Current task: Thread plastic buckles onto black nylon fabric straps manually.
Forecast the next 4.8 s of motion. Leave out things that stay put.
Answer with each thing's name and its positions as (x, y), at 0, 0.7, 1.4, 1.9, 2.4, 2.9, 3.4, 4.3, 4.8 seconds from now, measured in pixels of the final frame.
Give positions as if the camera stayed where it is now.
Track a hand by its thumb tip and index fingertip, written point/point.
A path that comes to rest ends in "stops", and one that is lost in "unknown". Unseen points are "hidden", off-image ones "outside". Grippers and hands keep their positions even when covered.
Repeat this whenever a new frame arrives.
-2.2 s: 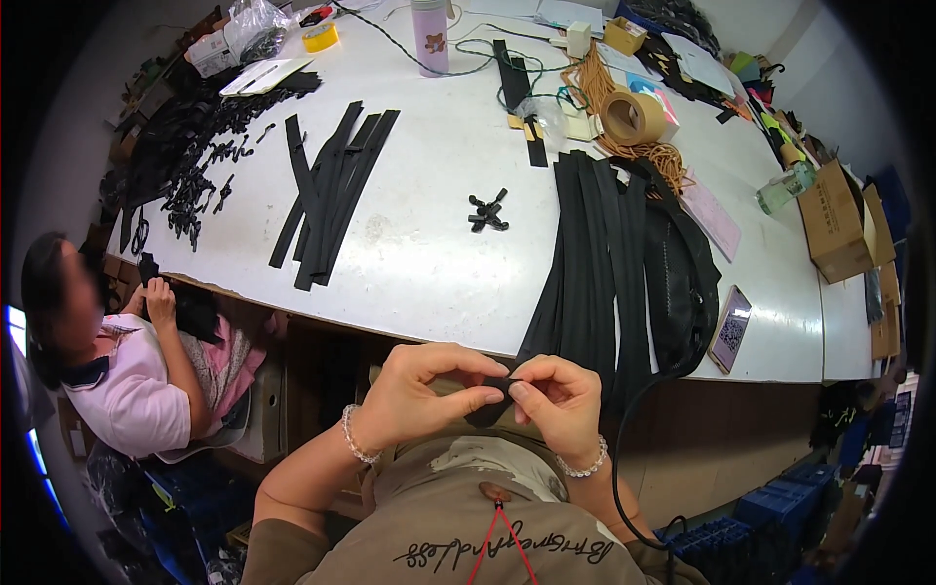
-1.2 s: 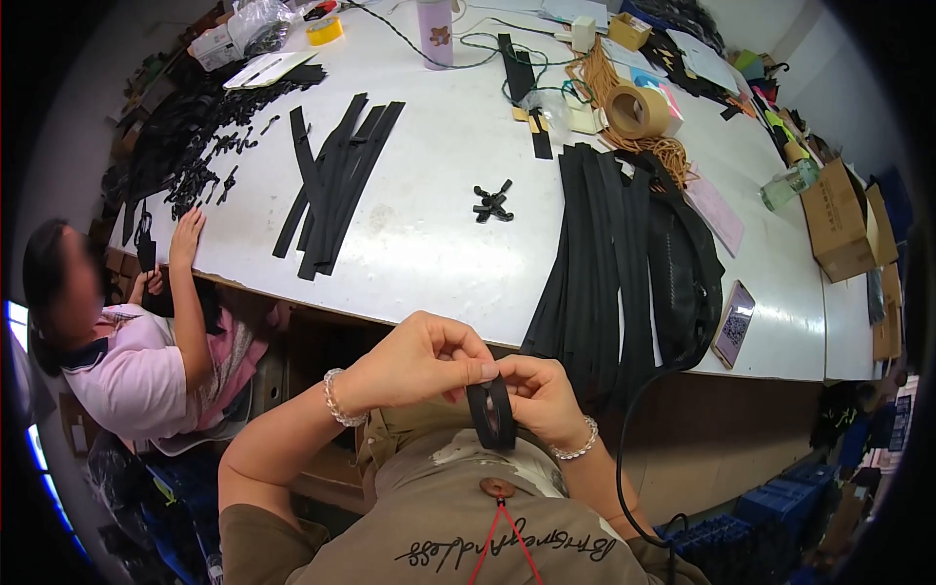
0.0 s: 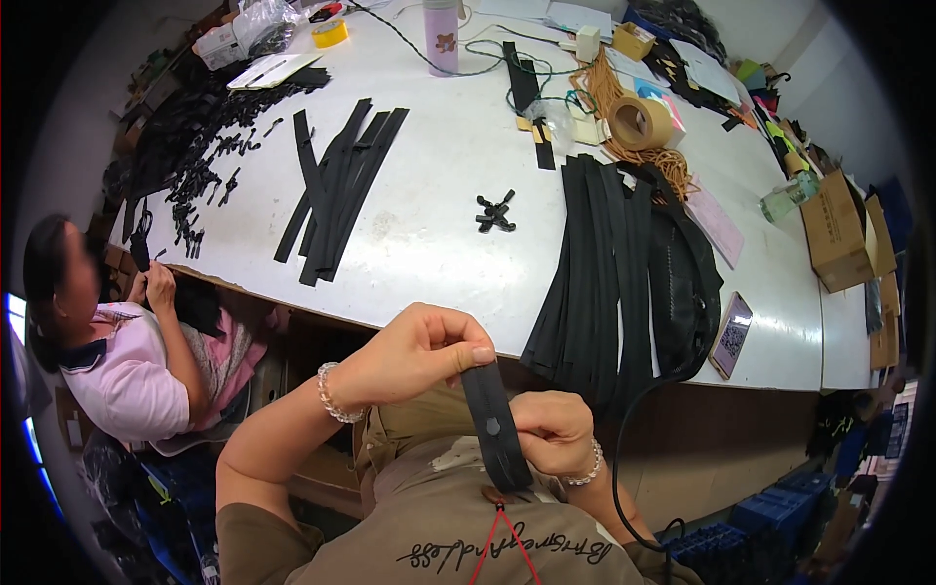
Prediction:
black nylon zipper strap: (496, 430) (513, 390) (511, 338) (478, 335) (341, 212) (340, 183) (340, 183) hidden hidden
black nylon zipper strap: hidden hidden hidden hidden hidden (635, 249) (637, 254) (472, 409) (460, 439)
left hand: (492, 349)/(490, 365) (508, 362)/(507, 368) (508, 284)/(510, 307) (456, 254)/(471, 260) (356, 136)/(364, 143) (391, 223)/(383, 202) (546, 295)/(551, 273) (506, 371)/(532, 379) (522, 359)/(528, 351)
right hand: (511, 433)/(502, 430) (520, 395)/(513, 391) (515, 347)/(508, 344) (492, 376)/(485, 372) (507, 379)/(509, 348) (607, 289)/(624, 275) (616, 300)/(618, 291) (565, 332)/(557, 334) (532, 359)/(535, 371)

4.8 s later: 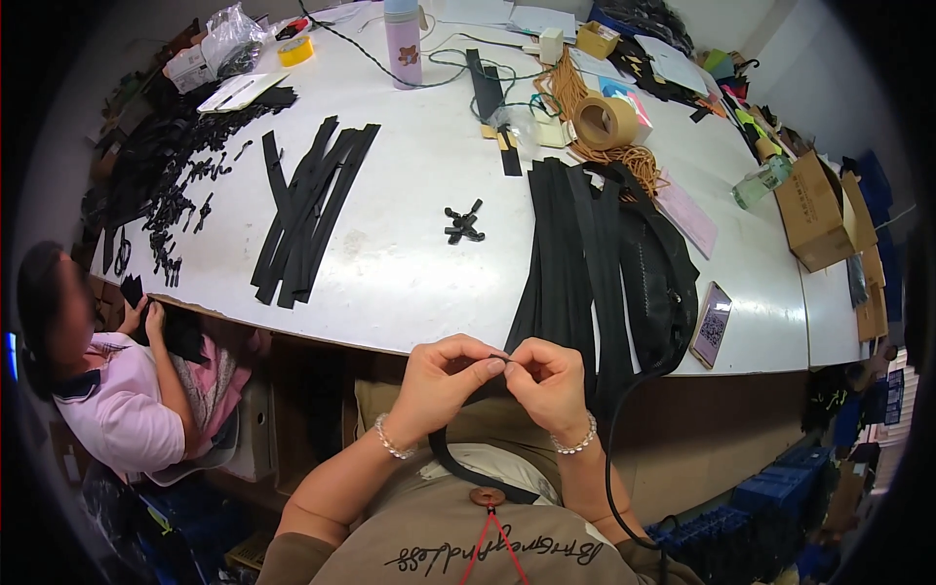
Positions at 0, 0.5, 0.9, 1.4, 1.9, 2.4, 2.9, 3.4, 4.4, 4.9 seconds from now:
black nylon zipper strap: (442, 450) (449, 451) (449, 455) (457, 438) (460, 435) (454, 446) (451, 449) (451, 452) (451, 450) (454, 458)
small black plastic slider with pull tab: hidden hidden hidden (475, 234) (483, 261) (490, 320) (499, 349) (503, 370) (492, 357) (495, 358)
left hand: (497, 368)/(503, 359) (449, 323)/(456, 319) (479, 320)/(482, 320) (478, 237)/(481, 223) (475, 249)/(482, 239) (481, 321)/(494, 310) (489, 353)/(498, 342) (496, 370)/(503, 352) (479, 356)/(485, 342) (484, 360)/(488, 343)
right hand: (508, 366)/(511, 378) (522, 350)/(511, 356) (511, 338)/(500, 343) (527, 339)/(520, 343) (528, 344)/(517, 344) (516, 361)/(506, 359) (514, 363)/(507, 364) (523, 364)/(514, 371) (502, 374)/(496, 383) (505, 373)/(499, 382)

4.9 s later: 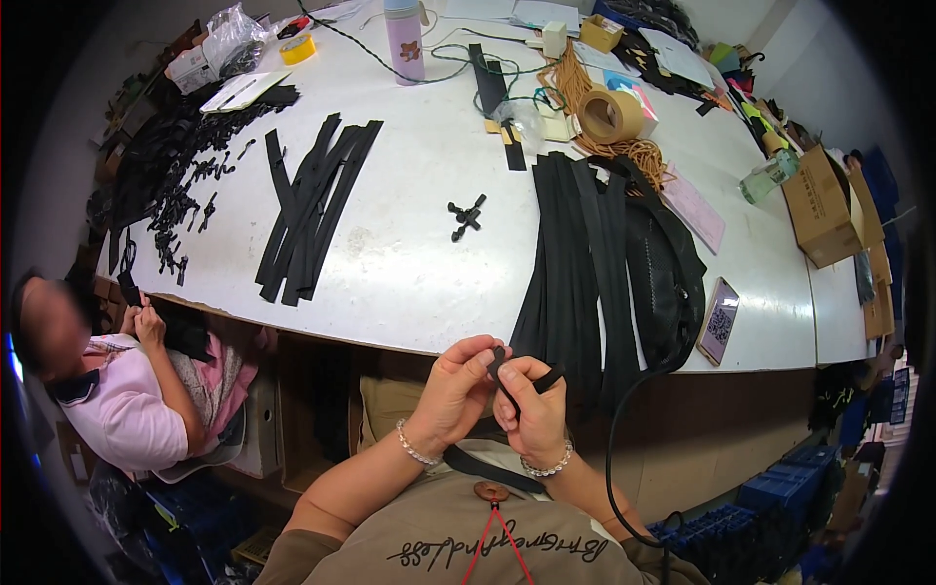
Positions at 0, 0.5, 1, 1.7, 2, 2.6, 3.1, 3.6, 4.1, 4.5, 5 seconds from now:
black nylon zipper strap: (456, 456) (451, 455) (447, 454) (446, 455) (445, 455) (445, 456) (444, 453) (446, 448) (469, 445) (517, 391) (470, 485)
small black plastic slider with pull tab: (499, 355) (498, 365) (497, 369) (495, 370) (494, 371) (493, 373) (491, 368) (484, 351) (497, 327) (503, 328) (494, 378)
left hand: (488, 357)/(492, 340) (488, 370)/(494, 346) (490, 377)/(496, 357) (488, 380)/(495, 362) (484, 380)/(491, 362) (485, 382)/(492, 361) (483, 380)/(488, 355) (480, 361)/(485, 339) (489, 334)/(495, 311) (491, 339)/(504, 316) (484, 387)/(496, 370)
right hand: (509, 370)/(503, 379) (511, 375)/(503, 390) (512, 379)/(507, 396) (508, 383)/(502, 398) (507, 382)/(503, 398) (509, 380)/(504, 398) (507, 379)/(496, 399) (504, 375)/(500, 391) (513, 350)/(511, 368) (527, 356)/(520, 381) (519, 403)/(514, 432)

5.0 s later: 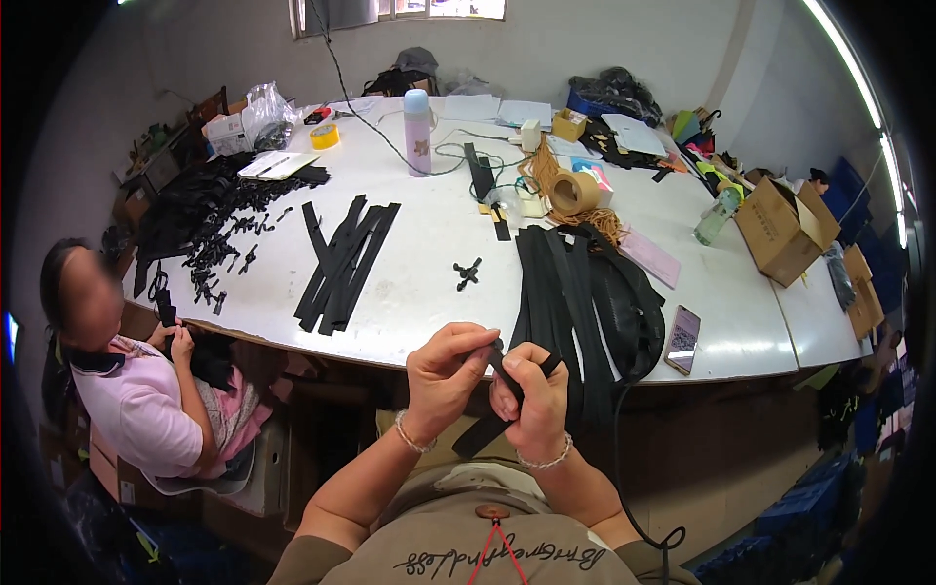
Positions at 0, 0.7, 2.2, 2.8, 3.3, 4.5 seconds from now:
black nylon zipper strap: (483, 433) (467, 446) (478, 445) (476, 442) stops
small black plastic slider with pull tab: (496, 345) (490, 363) stops
left hand: (489, 355)/(496, 335) (484, 373)/(487, 353) stops

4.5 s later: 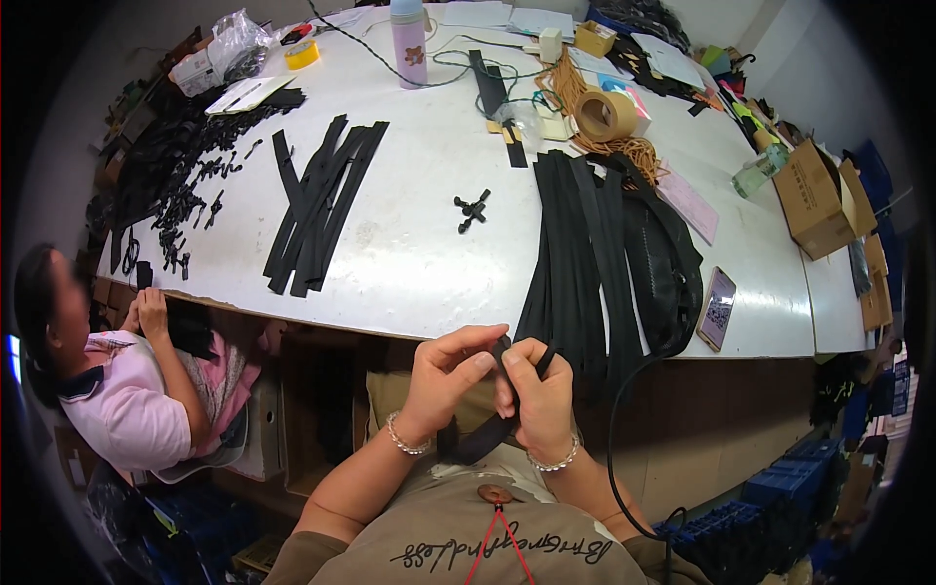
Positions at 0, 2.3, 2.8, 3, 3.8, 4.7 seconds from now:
black nylon zipper strap: (471, 448) (477, 429) (487, 431) (490, 432) (497, 427) (459, 435)
right hand: (510, 353)/(505, 372) (508, 365)/(508, 356) (513, 362)/(513, 361) (517, 361)/(517, 361) (517, 371)/(519, 367) (514, 378)/(512, 357)

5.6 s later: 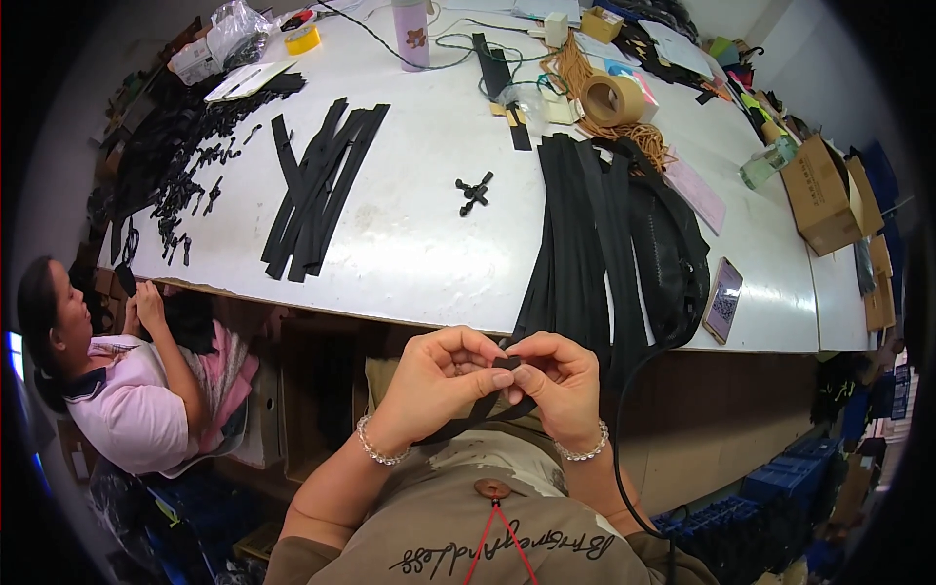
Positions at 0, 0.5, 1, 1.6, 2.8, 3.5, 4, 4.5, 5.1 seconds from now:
black nylon zipper strap: (468, 421) (482, 413) (494, 408) (502, 395) (505, 390) (507, 386) (487, 373) (475, 373) (487, 397)
small black plastic slider with pull tab: hidden hidden (510, 345) (503, 334) (502, 330) (502, 329) (493, 323) (482, 328) (491, 353)
left hand: (504, 376)/(501, 361) (510, 380)/(505, 359) (511, 375)/(504, 360) (503, 371)/(502, 359) (497, 368)/(490, 351) (498, 369)/(488, 346) (490, 353)/(491, 327) (475, 339)/(478, 316) (479, 354)/(489, 345)
right hand: (515, 370)/(512, 352) (523, 366)/(519, 351) (525, 363)/(524, 345) (523, 365)/(524, 345) (520, 363)/(521, 342) (518, 367)/(519, 351) (514, 375)/(519, 345) (488, 389)/(493, 368) (509, 371)/(512, 391)

